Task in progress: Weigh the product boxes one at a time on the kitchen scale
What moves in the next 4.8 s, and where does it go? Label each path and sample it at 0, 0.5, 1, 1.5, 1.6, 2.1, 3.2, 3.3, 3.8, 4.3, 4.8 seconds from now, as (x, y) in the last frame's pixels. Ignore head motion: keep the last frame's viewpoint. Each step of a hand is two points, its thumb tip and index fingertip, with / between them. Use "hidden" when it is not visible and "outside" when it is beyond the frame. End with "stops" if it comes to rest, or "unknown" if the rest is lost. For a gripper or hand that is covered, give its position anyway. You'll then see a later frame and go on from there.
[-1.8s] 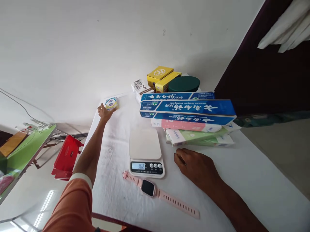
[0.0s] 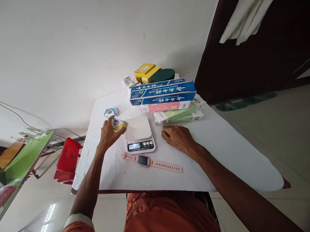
yellow soap box: (120, 125) (137, 125) (138, 126) (140, 126) (147, 128) (185, 131) (186, 134) stops
white and blue soap box: (111, 113) (111, 113) (111, 113) (111, 113) (111, 113) (111, 113) (118, 118) (126, 123) (135, 127) stops
left hand: (124, 127)/(114, 117) (142, 127)/(130, 114) (131, 133)/(138, 118) (138, 132)/(140, 121) (148, 136)/(148, 123) (181, 136)/(181, 129) (121, 124)/(119, 115) (127, 129)/(127, 119) (134, 126)/(131, 110) (133, 128)/(131, 115) (139, 133)/(137, 122)
right hand: (166, 132)/(167, 138) (165, 131)/(166, 137) (165, 131)/(166, 136) (170, 124)/(171, 133) (180, 116)/(182, 128) (193, 109)/(195, 124) (165, 151)/(171, 160) (165, 150)/(171, 159) (166, 148)/(171, 156) (165, 148)/(170, 157) (149, 159)/(151, 160)

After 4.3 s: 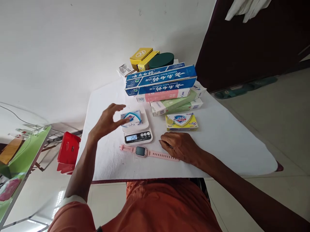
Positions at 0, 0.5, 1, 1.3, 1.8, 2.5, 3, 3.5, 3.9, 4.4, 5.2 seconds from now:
white and blue soap box: (131, 119) (133, 118) (182, 120) (183, 118) stops
blue toothpaste box: (161, 81) (161, 81) (161, 81) (161, 81) (161, 81) (164, 82) (129, 111) (132, 121) (129, 120) (129, 120) (101, 97)
left hand: (129, 120)/(126, 107) (135, 124)/(134, 114) (182, 130)/(178, 113) (180, 131)/(180, 109) (176, 123)/(178, 102) (154, 94)/(149, 78) (120, 123)/(116, 109) (123, 129)/(123, 117) (117, 123)/(108, 109) (121, 127)/(121, 116) (101, 101)/(99, 96)
right hand: (162, 139)/(167, 147) (146, 150)/(148, 150) (143, 160)/(143, 154) (143, 159)/(140, 152) (144, 156)/(145, 152) (139, 162)/(135, 155) (138, 162)/(136, 156) (139, 157)/(142, 157) (139, 157)/(144, 157) (140, 155)/(146, 158) (142, 149)/(147, 153)

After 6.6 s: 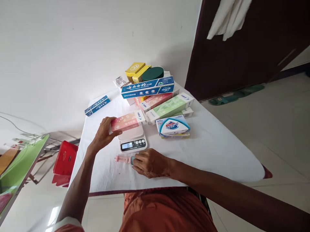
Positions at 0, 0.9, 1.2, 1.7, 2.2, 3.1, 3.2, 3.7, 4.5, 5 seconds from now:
pink toothpaste box: (126, 122) (129, 127) (129, 127) (102, 115) (98, 110) stops
green toothpaste box: (170, 108) (170, 108) (170, 108) (170, 108) (170, 108) (175, 103) (176, 100) (127, 119) (125, 130) (123, 126)
left hand: (122, 131)/(118, 121) (128, 137)/(124, 122) (127, 136)/(124, 123) (101, 120)/(98, 115) (100, 114)/(96, 111) (169, 113)/(171, 95) (169, 111)/(169, 96) (125, 128)/(123, 116) (114, 129)/(108, 117) (120, 134)/(116, 124)
right hand: (133, 165)/(137, 164) (141, 164)/(141, 161) (141, 167)/(142, 164) (152, 157)/(156, 160) (152, 153)/(156, 157) (155, 152)/(157, 153) (155, 152)/(157, 153) (155, 150)/(159, 154) stops

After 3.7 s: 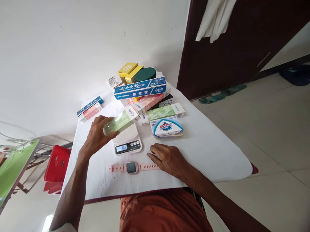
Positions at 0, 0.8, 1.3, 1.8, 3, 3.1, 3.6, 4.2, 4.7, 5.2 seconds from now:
green toothpaste box: (120, 121) (119, 132) (116, 128) (88, 103) stops
blue toothpaste box: (140, 88) (140, 88) (140, 88) (140, 88) (141, 88) (136, 88) (121, 131) (115, 133) (113, 129) (88, 109)
left hand: (118, 131)/(116, 118) (107, 132)/(101, 119) (113, 137)/(109, 126) (87, 108)/(84, 104) (134, 95)/(133, 86) (129, 98)/(126, 87) (114, 137)/(113, 127) (92, 132)/(90, 127) (111, 133)/(108, 124) (88, 110)/(86, 106)

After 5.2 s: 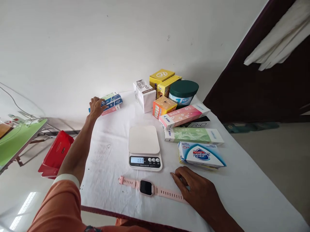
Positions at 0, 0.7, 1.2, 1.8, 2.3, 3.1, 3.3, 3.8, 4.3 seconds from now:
pink toothpaste box: (185, 115) (185, 115) (188, 113) (168, 122) (145, 143) (147, 142) (133, 130) (110, 113) (113, 116)
left hand: (106, 105)/(105, 100) (157, 119)/(156, 113) (179, 127)/(171, 116) (159, 133)/(152, 124) (135, 152)/(133, 140) (142, 151)/(138, 137) (127, 136)/(123, 126) (107, 117)/(106, 112) (165, 133)/(170, 123)

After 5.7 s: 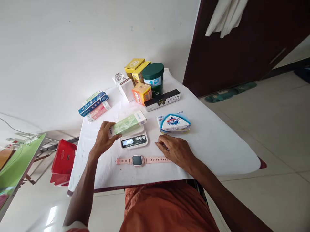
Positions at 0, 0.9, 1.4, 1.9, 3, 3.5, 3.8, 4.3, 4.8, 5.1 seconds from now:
white and blue soap box: (173, 122) (173, 122) (173, 122) (173, 122) (134, 117) (123, 125) (123, 125) (117, 122) (87, 101) (87, 99)
green toothpaste box: (127, 124) (129, 123) (96, 107) stops
left hand: (120, 134)/(117, 125) (129, 132)/(126, 120) (96, 112)/(91, 106) (97, 111)/(94, 106) (137, 124)/(133, 112) (125, 129)/(119, 115) (112, 120)/(104, 107) (118, 126)/(113, 119) (90, 102)/(84, 102) (95, 99)/(84, 95)

